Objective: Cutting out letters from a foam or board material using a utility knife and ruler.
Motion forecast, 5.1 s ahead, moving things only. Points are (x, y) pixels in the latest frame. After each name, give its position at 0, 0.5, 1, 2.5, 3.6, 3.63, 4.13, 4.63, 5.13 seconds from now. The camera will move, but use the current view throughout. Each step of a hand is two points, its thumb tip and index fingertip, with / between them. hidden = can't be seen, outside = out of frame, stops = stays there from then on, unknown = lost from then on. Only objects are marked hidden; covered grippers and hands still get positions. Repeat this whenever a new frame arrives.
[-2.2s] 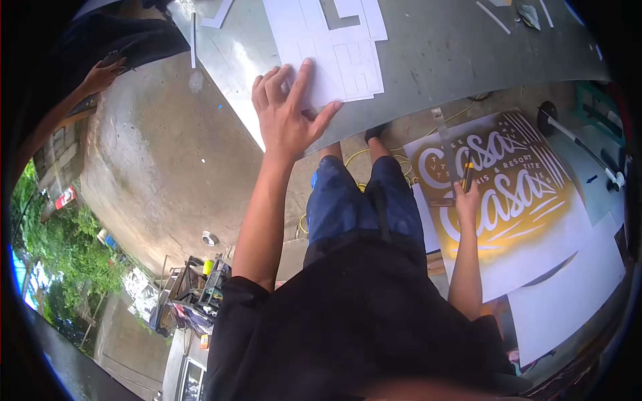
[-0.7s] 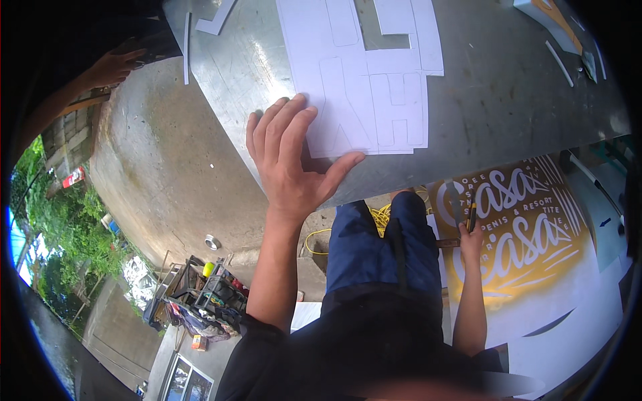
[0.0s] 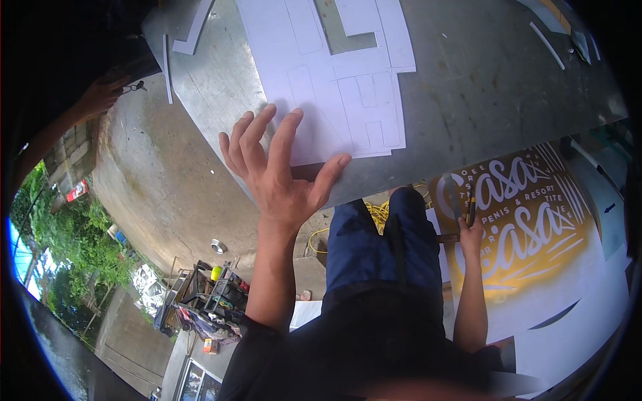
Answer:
white foam board with traced letters: (327, 60) (328, 72) (328, 73) (322, 89) stops
metal try square ruler: (456, 204) (456, 201) (498, 190) (390, 144) (385, 154) (385, 154) (386, 154) (379, 161) (379, 159)
yellow and black utility knife: (470, 212) (473, 217) (515, 242) (460, 199) stops
left hand: (340, 153)/(297, 113) (390, 154)/(352, 95) (377, 142)/(351, 96) unknown
right hand: (461, 218)/(465, 216) (461, 224)/(466, 223) (483, 247)/(491, 245) (428, 212)/(439, 211) (421, 219)/(430, 219) stops

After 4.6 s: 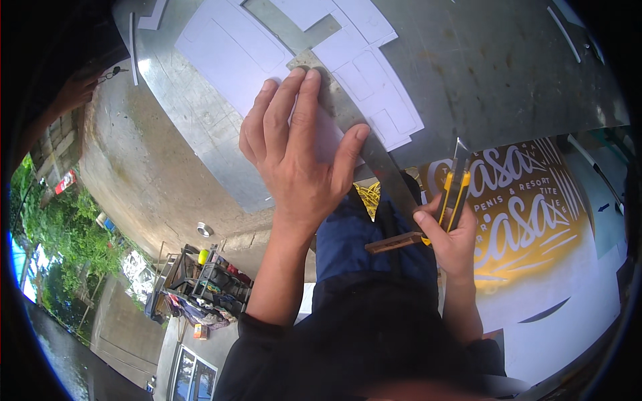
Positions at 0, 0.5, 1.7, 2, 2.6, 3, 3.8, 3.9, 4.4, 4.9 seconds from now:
left hand: (363, 125)/(315, 75) (365, 127)/(322, 76) (365, 127)/(328, 75) (362, 127)/(328, 73) (364, 127)/(325, 73) (369, 125)/(320, 75) unknown
right hand: (419, 212)/(429, 212) (418, 213)/(429, 211) (418, 214)/(429, 210) (422, 215)/(434, 212) (423, 213)/(436, 208) (423, 211)/(436, 208) (425, 211)/(438, 206) (425, 210)/(437, 206) (424, 209)/(437, 204) (424, 204)/(435, 201)

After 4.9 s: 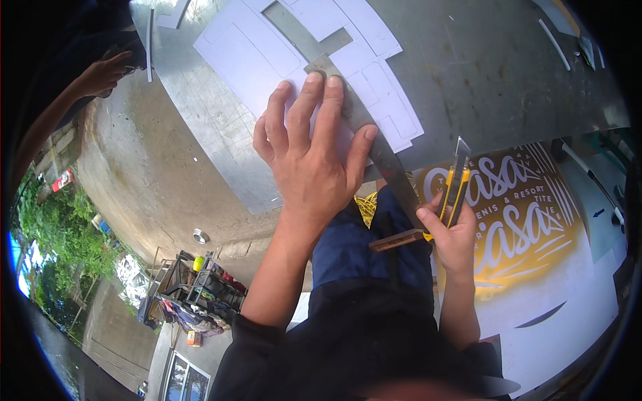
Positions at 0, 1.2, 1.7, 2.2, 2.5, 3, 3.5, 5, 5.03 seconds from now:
yellow and black utility knife: (455, 188) (407, 158) (413, 160) (392, 144) (389, 145) (388, 141) (384, 139) (389, 160) (389, 160)
right hand: (422, 208)/(432, 205) (379, 171)/(396, 153) (419, 192)/(426, 134) (415, 182)/(396, 132) (412, 182)/(393, 133) (410, 178)/(393, 128) (407, 178)/(390, 127) (414, 213)/(390, 146) (414, 213)/(389, 147)

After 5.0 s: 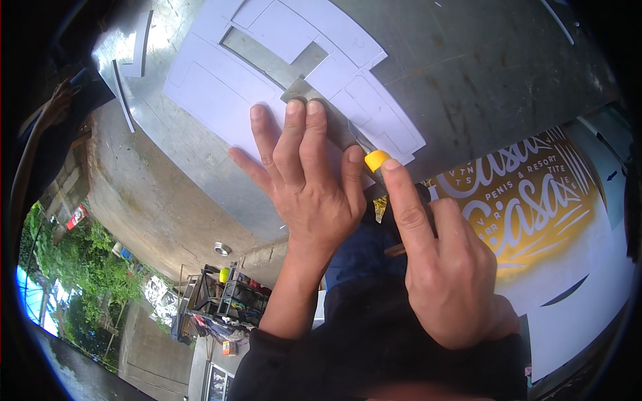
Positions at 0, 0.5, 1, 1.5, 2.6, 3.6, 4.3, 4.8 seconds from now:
yellow and black utility knife: (392, 177) (398, 182) (400, 182) (379, 149) (381, 167) (397, 181) (398, 180) (383, 149)
right hand: (425, 227)/(390, 166) (425, 231)/(395, 171) (430, 228)/(396, 170) (414, 200)/(383, 144) (409, 220)/(386, 165) (409, 235)/(395, 183) (414, 231)/(405, 182) (406, 200)/(396, 152)

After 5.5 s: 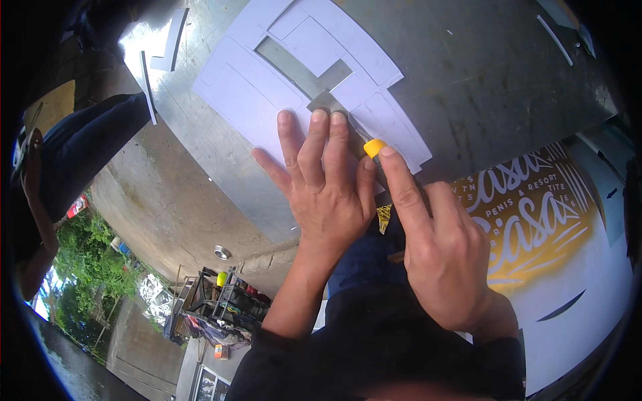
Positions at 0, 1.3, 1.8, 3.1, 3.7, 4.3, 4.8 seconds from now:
yellow and black utility knife: (390, 165) (411, 193) (387, 162) (406, 186) (385, 159) (389, 162) (399, 177)
right hand: (407, 214)/(405, 172) (414, 232)/(422, 196) (400, 205)/(407, 170) (407, 232)/(423, 200) (396, 203)/(412, 175) (395, 204)/(413, 180) (392, 223)/(412, 200)

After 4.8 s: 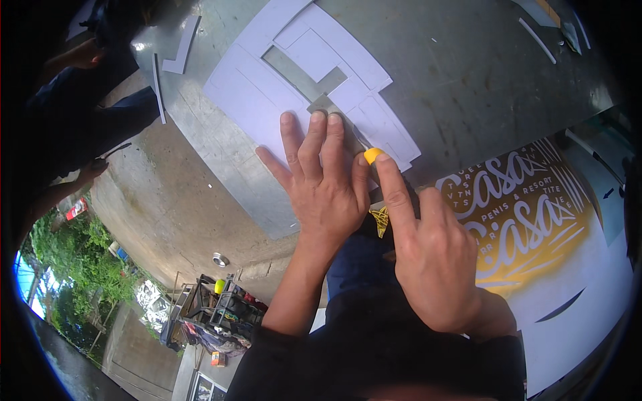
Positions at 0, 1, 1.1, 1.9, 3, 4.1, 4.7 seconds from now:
white foam board with traced letters: (310, 102) (310, 102) (310, 102) (310, 102) (312, 101) (287, 135) (305, 142)
metal try square ruler: (374, 174) (383, 184) (384, 183) (372, 149) (496, 172) (465, 178) (468, 190)
yellow and black utility knife: (388, 173) (445, 208) (442, 207) (404, 152) (517, 220) (498, 211) (516, 235)
left hand: (361, 157)/(333, 114) (348, 140)/(320, 106) (341, 140)/(314, 107) (345, 119)/(308, 85) (335, 138)/(299, 68) (305, 174)/(268, 134) (332, 182)/(284, 129)
right hand: (383, 215)/(402, 194) (438, 221)/(453, 209) (431, 220)/(447, 207) (388, 174)/(407, 157) (496, 233)/(516, 221) (482, 226)/(503, 208) (495, 247)/(507, 238)

